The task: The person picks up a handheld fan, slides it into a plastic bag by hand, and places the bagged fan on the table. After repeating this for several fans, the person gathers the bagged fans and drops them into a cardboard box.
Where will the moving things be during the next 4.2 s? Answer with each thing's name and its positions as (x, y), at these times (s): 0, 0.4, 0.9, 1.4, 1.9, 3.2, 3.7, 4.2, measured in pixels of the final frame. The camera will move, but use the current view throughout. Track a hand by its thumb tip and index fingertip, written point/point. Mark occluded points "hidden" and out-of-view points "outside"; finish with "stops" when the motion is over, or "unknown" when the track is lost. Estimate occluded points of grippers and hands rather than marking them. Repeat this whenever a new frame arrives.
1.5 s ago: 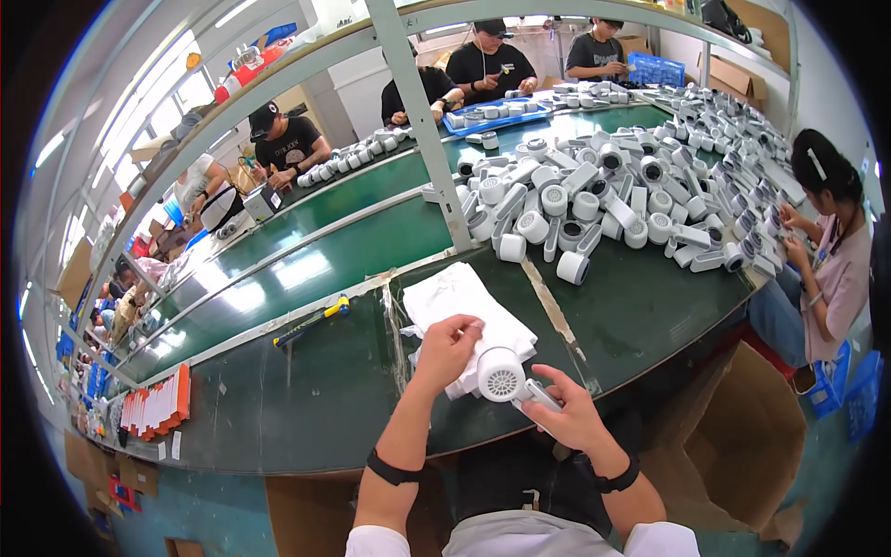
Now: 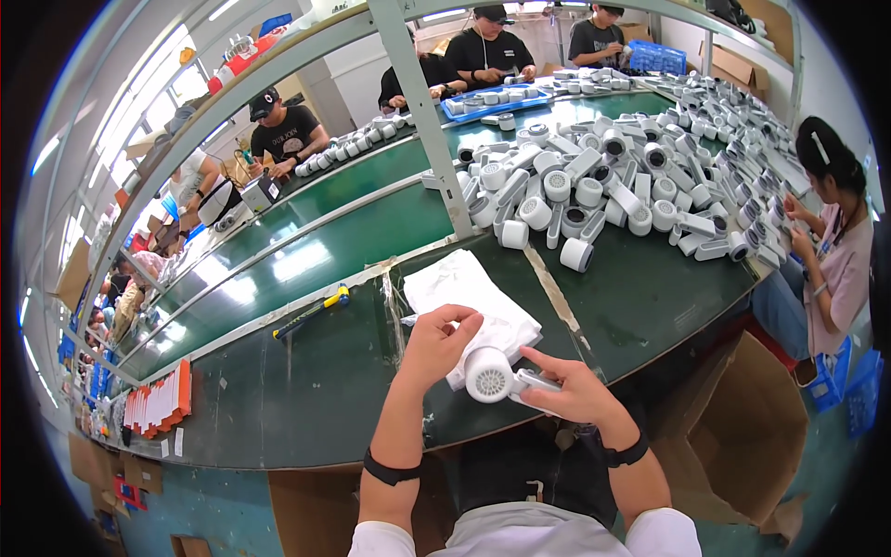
white handheld fan: (505, 380) (500, 371) (497, 354) (494, 352) (502, 339) (537, 302) (551, 308) (528, 373)
left hand: (478, 320)/(479, 321) (478, 331)/(485, 338) (472, 324)/(477, 324) (471, 338)/(473, 329) (471, 331)/(463, 317) (486, 333)/(488, 331) (486, 326)/(482, 320) (501, 331)/(506, 329)
right hand: (527, 397)/(526, 346) (520, 382)/(515, 323) (515, 372)/(508, 340) (509, 369)/(501, 336) (514, 360)/(513, 330) (511, 330)/(533, 307) (534, 339)/(565, 304) (539, 395)/(542, 325)

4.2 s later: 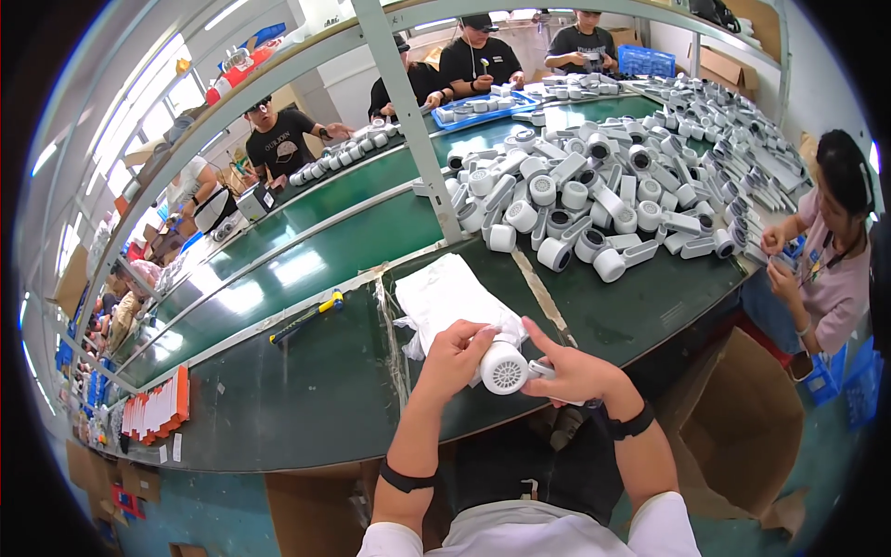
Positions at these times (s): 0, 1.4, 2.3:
white handheld fan: (517, 370) (527, 323) (474, 343)
translucent plastic bag: (459, 302) (518, 314) (470, 345)
left hand: (489, 330)/(494, 329) (507, 372)/(509, 364) (475, 366)/(483, 347)
right hand: (527, 391)/(529, 324) (515, 334)/(525, 315) (497, 345)/(487, 338)

